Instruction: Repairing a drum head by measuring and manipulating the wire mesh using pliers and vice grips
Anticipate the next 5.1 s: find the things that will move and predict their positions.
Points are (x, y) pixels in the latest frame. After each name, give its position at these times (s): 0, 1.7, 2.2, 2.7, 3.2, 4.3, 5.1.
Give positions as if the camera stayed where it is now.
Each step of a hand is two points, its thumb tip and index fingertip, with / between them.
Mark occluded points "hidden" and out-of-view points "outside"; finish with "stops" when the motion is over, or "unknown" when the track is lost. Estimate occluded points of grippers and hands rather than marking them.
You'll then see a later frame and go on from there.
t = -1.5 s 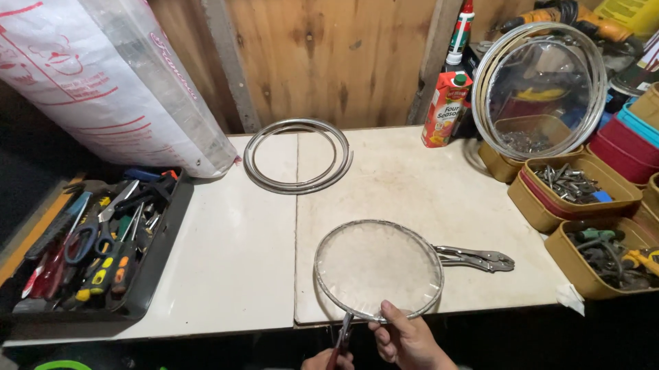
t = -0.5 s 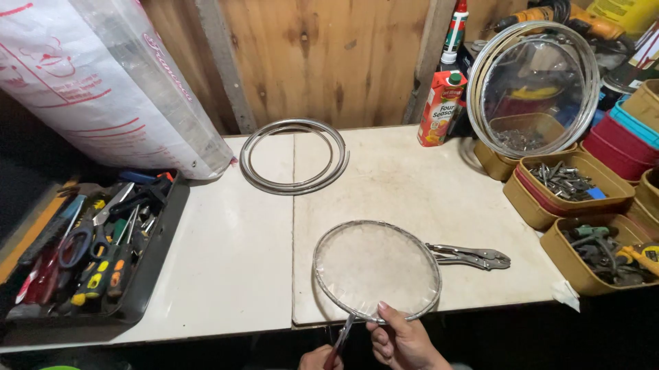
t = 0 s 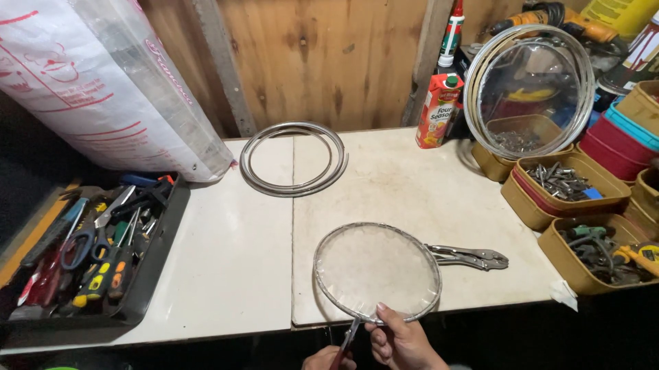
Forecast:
red-handled pliers: (346, 344) (331, 348) (327, 353) (333, 351) (336, 353) (340, 353) (333, 352)
left hand: (348, 364)/outside outside outside outside outside stops

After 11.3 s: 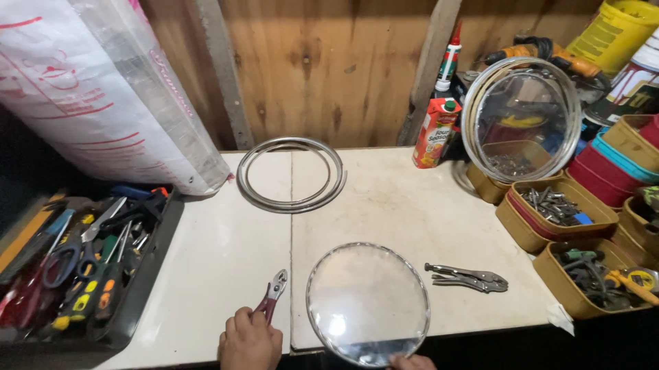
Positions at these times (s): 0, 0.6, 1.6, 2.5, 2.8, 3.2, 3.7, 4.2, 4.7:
clear drum head with metal rim: (368, 304) (387, 291) (380, 314) (382, 316) (383, 318) (381, 317) (380, 317) (381, 319) (381, 307)
red-handled pliers: (270, 300) (290, 354) outside outside outside outside stops
left hand: (269, 328)/(260, 322) outside outside outside outside outside outside outside outside
right hand: (395, 350)/(391, 357) (444, 292)/(440, 277) (423, 270)/(419, 268) (423, 271)/(419, 270) (423, 272)/(419, 270) (423, 272)/(419, 269) (423, 273)/(419, 269) (423, 273)/(419, 270) (430, 272)/(427, 270)

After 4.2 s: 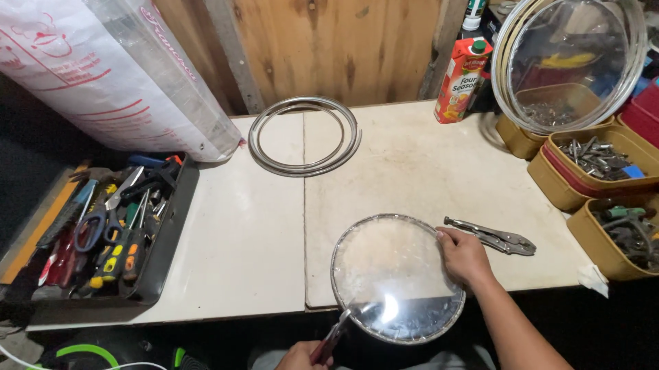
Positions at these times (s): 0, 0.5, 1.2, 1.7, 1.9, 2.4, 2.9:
clear drum head with metal rim: (397, 279) (397, 267) (380, 267) (378, 270) (378, 270) (384, 256) (370, 257)
red-handled pliers: (332, 337) (329, 340) (266, 240) stops
left hand: (321, 366)/(328, 363) (309, 350)/(315, 345) (270, 275)/(262, 249) (305, 311)/(304, 296) (347, 321)/(341, 303) (347, 317)/(343, 300) (318, 291)/(312, 267)
right hand: (441, 234)/(437, 231) (448, 233)/(445, 231) (438, 275)/(441, 254) (507, 280)/(502, 313) (478, 281)/(474, 301) (427, 296)/(427, 289) (442, 261)/(438, 248)

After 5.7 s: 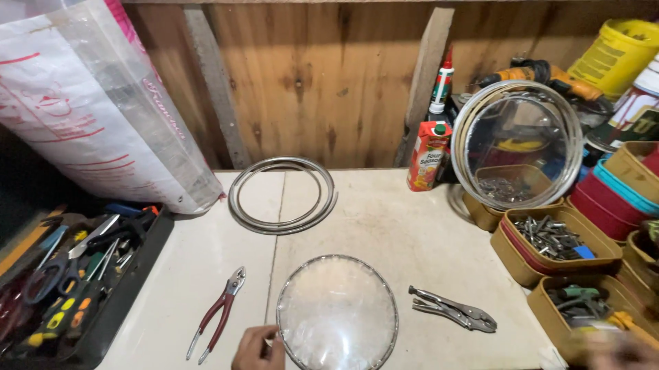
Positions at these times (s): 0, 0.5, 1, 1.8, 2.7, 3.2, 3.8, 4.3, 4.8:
yellow tape measure: (597, 339) outside outside outside outside outside outside outside outside
left hand: (277, 338)/(279, 327) outside outside (296, 264)/(301, 261) (299, 264)/(303, 261) (290, 264)/(299, 254) (290, 270)/(300, 255) (297, 269)/(305, 260) (298, 268)/(304, 258)
right hand: (593, 323)/(597, 324) outside/(365, 369) outside outside outside/(419, 368) outside/(420, 368) outside outside outside

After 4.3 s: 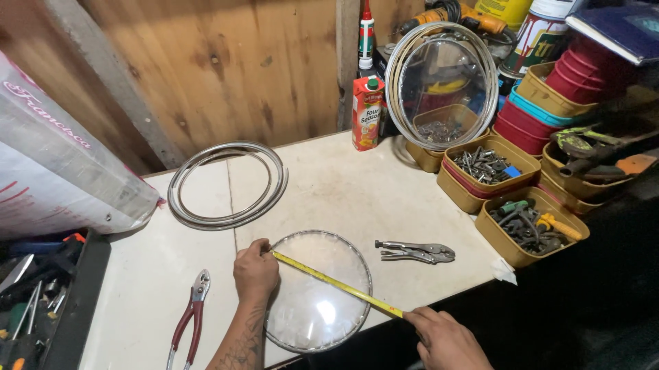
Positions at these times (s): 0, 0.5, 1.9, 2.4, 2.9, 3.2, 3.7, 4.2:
clear drum head with metal rim: (316, 291) (316, 291) (316, 291) (311, 287) (296, 278) (307, 285) (302, 303) (317, 275)
yellow tape measure: (423, 328) (421, 328) (542, 243) stops
left hand: (263, 255)/(270, 244) (265, 254)/(268, 242) (272, 319)/(269, 304) (343, 319)/(344, 307) (258, 316)/(253, 305) (235, 326)/(235, 313) (321, 354)/(305, 324) (301, 327)/(304, 325)
right hand: (425, 345)/(403, 313) (421, 343)/(402, 314) (424, 294)/(433, 298) (351, 306)/(352, 298) (381, 314)/(377, 300) (381, 298)/(377, 283) (363, 324)/(363, 303) (364, 322)/(368, 280)

